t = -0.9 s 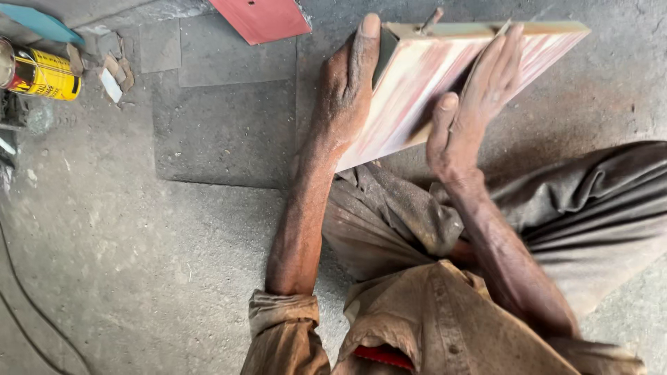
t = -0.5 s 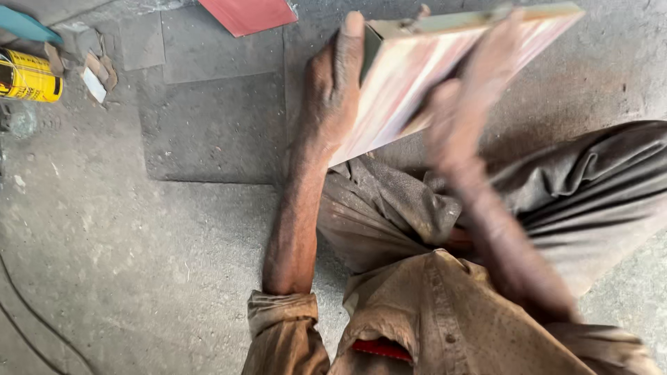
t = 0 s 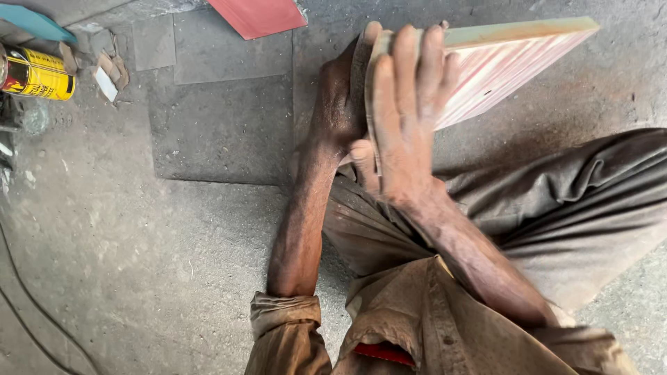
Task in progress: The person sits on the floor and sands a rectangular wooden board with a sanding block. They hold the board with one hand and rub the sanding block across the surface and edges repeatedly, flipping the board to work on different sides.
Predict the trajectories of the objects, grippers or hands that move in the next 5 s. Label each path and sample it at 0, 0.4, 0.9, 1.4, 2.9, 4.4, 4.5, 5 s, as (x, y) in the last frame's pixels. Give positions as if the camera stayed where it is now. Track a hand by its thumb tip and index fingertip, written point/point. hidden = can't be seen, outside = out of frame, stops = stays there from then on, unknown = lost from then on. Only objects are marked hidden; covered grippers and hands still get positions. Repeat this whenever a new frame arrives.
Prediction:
rectangular panel with green rim and pink-streaked face: (448, 81) (444, 86) (436, 100) (437, 97) (420, 90) (464, 71) (475, 69) (432, 91)
folded piece of sandpaper: (388, 92) (485, 81) (581, 70) hidden hidden (423, 79) (423, 78) hidden
left hand: (374, 67)/(389, 53) (364, 63)/(391, 73) (322, 56)/(346, 73) (335, 62)/(360, 83) (300, 38)/(326, 66) (374, 21)/(386, 59) (375, 24)/(394, 52) (318, 42)/(340, 68)
right hand: (386, 130)/(427, 61) (425, 105)/(464, 39) (534, 81)/(564, 29) (524, 92)/(549, 30) (497, 77)/(554, 38) (417, 112)/(464, 51) (433, 108)/(493, 41) (530, 87)/(524, 65)

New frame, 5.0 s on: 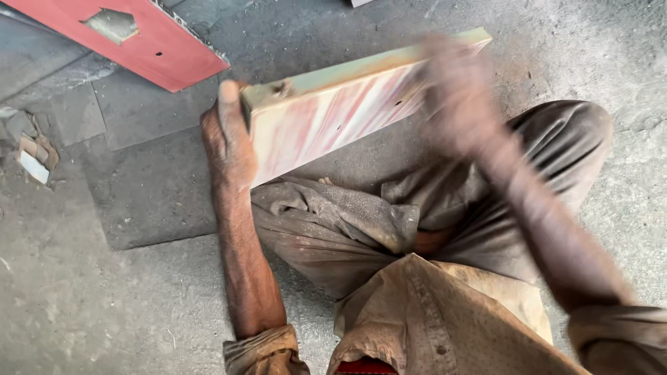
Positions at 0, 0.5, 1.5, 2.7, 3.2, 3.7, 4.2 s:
rectangular panel with green rim and pink-streaked face: (349, 109) (348, 106) (435, 83) (322, 163) (324, 161) (322, 162) (317, 168)
folded piece of sandpaper: hidden hidden (558, 9) (454, 112) (349, 143) (420, 107) (387, 119)
left hand: (224, 90)/(259, 106) (206, 111)/(243, 115) (406, 79)/(337, 36) (268, 191)/(228, 165) (278, 185)/(247, 166) (280, 185)/(247, 168) (268, 197)/(230, 173)
right hand: (440, 82)/(430, 65) (466, 31)/(436, 20) (589, 64)/outside (463, 122)/(454, 97) (377, 162)/(332, 155) (414, 115)/(385, 97) (397, 132)/(369, 115)

